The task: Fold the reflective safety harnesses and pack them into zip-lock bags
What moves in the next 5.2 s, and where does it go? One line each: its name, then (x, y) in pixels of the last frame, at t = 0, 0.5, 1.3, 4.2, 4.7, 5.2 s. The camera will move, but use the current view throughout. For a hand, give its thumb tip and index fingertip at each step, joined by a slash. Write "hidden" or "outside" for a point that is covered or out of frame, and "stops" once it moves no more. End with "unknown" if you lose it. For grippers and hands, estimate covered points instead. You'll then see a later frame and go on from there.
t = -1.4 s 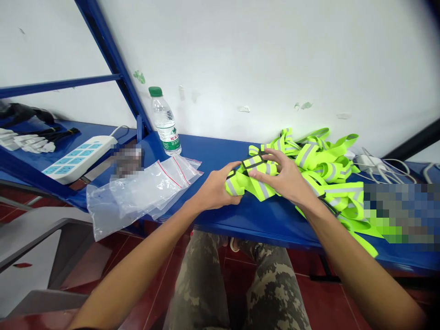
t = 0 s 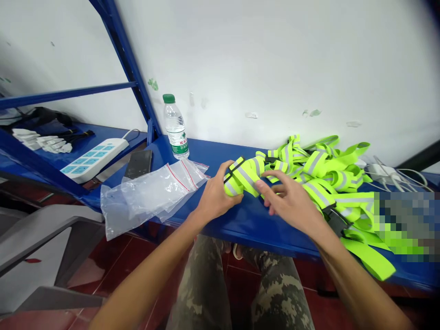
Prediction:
neon yellow reflective harness: (245, 177) (242, 182) (233, 181) hidden (250, 157) (248, 153)
left hand: (242, 195)/(233, 162) (245, 200)/(235, 169) (239, 211)/(227, 160) (277, 160)/(277, 161) (273, 158)/(273, 159) (281, 168)/(281, 170)
right hand: (263, 182)/(267, 177) (254, 191)/(263, 167) (223, 196)/(237, 168) unknown

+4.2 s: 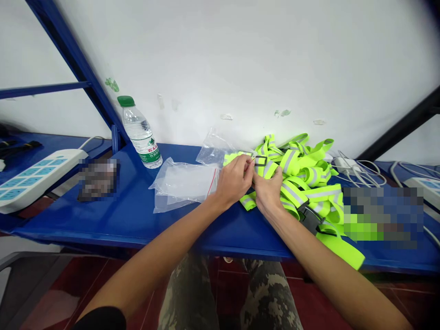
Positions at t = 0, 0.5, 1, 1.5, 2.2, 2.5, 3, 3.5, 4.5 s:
neon yellow reflective harness: hidden (224, 163) (222, 159) (215, 169) (223, 171) (223, 172) (234, 166) (229, 162) (233, 163)
clear zip-lock bag: (220, 151) (219, 159) (222, 159) (218, 166) (226, 169) (226, 170) (235, 161) (230, 156) (233, 157)
left hand: (251, 165)/(252, 166) (247, 162)/(248, 163) (256, 173)/(256, 174) (252, 170)/(249, 172) (246, 177)/(242, 156) (246, 181)/(238, 159) (242, 153)/(238, 134) (234, 141)/(233, 144) (230, 132)/(228, 136)

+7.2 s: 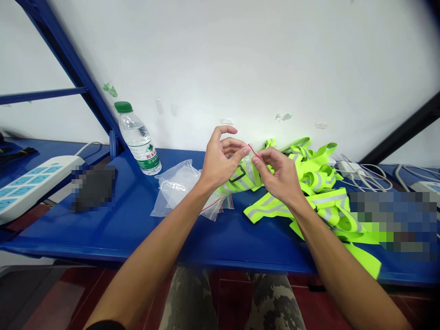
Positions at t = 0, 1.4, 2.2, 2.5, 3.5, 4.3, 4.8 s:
neon yellow reflective harness: (239, 176) (235, 176) (234, 178) (237, 175) (218, 156) (235, 169) (235, 169)
clear zip-lock bag: (240, 171) (236, 169) (235, 171) (241, 168) (221, 156) (238, 169) (238, 169)
neon yellow reflective harness: (310, 163) (310, 163) (310, 163) (310, 163) (310, 163) (277, 149) (239, 122)
left hand: (257, 149)/(236, 135) (248, 150)/(235, 133) (251, 155)/(240, 137) (242, 150)/(233, 134) (220, 168)/(216, 158) (256, 142)/(256, 137) unknown
right hand: (252, 160)/(254, 162) (256, 165)/(256, 167) (256, 164)/(255, 168) (246, 169)/(250, 168) (242, 168)/(243, 158) (280, 137)/(276, 134) (277, 172)/(278, 151)

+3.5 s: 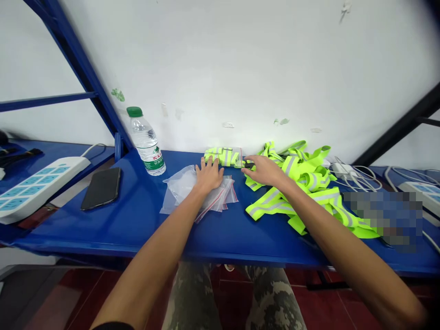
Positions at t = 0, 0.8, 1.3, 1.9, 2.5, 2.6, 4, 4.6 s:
neon yellow reflective harness: (223, 157) (244, 166) stops
clear zip-lock bag: (225, 157) (246, 166) stops
neon yellow reflective harness: (297, 162) (272, 150) (238, 126) (271, 160) (284, 161) (285, 163) (274, 136) (248, 167)
left hand: (223, 169)/(218, 160) (257, 144)/(257, 140) unknown
right hand: (243, 169)/(244, 159) (279, 140)/(276, 137) (276, 172)/(277, 153) (350, 120)/(353, 121) unknown

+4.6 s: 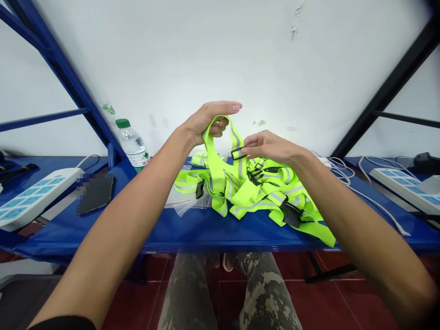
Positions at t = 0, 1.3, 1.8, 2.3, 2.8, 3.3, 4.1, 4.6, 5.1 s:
neon yellow reflective harness: (225, 165) (230, 163) (224, 165) (252, 117) (234, 170) (234, 180) (230, 182) (229, 179) (237, 164)
left hand: (238, 108)/(236, 112) (228, 151)/(220, 135) (200, 190)/(210, 160) (192, 71)/(188, 56) (227, 145)/(224, 154) (238, 160)/(231, 173) (232, 161)/(222, 176) (231, 153)/(236, 156) (213, 142)/(210, 145)
right hand: (239, 154)/(240, 153) (254, 157)/(257, 155) (256, 175)/(259, 166) (323, 28)/(325, 14) (254, 143)/(246, 143) (236, 157)/(239, 165) (236, 166)/(237, 165) (226, 162)/(231, 163) (266, 161)/(288, 158)

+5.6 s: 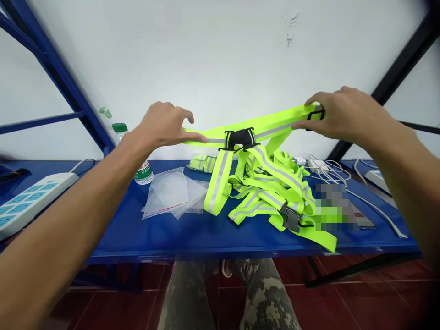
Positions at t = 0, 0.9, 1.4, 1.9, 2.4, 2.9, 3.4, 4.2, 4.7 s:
neon yellow reflective harness: (242, 149) (241, 121) (232, 186) (233, 193) (236, 196) (229, 125) (231, 186) (235, 189) (227, 187)
left hand: (201, 135)/(191, 128) (199, 97)/(187, 87) (198, 219)/(198, 205) (186, 215)/(194, 204) (198, 235)/(204, 208) (178, 98)/(172, 107) (184, 205)/(193, 194) (245, 207)/(240, 205) (226, 191)/(219, 186)
right hand: (292, 129)/(306, 111) (302, 81)/(298, 69) (281, 205)/(264, 192) (275, 218)/(276, 203) (277, 216)/(273, 196) (262, 101)/(272, 115) (275, 199)/(271, 194) (265, 182)/(272, 167) (237, 203)/(228, 197)

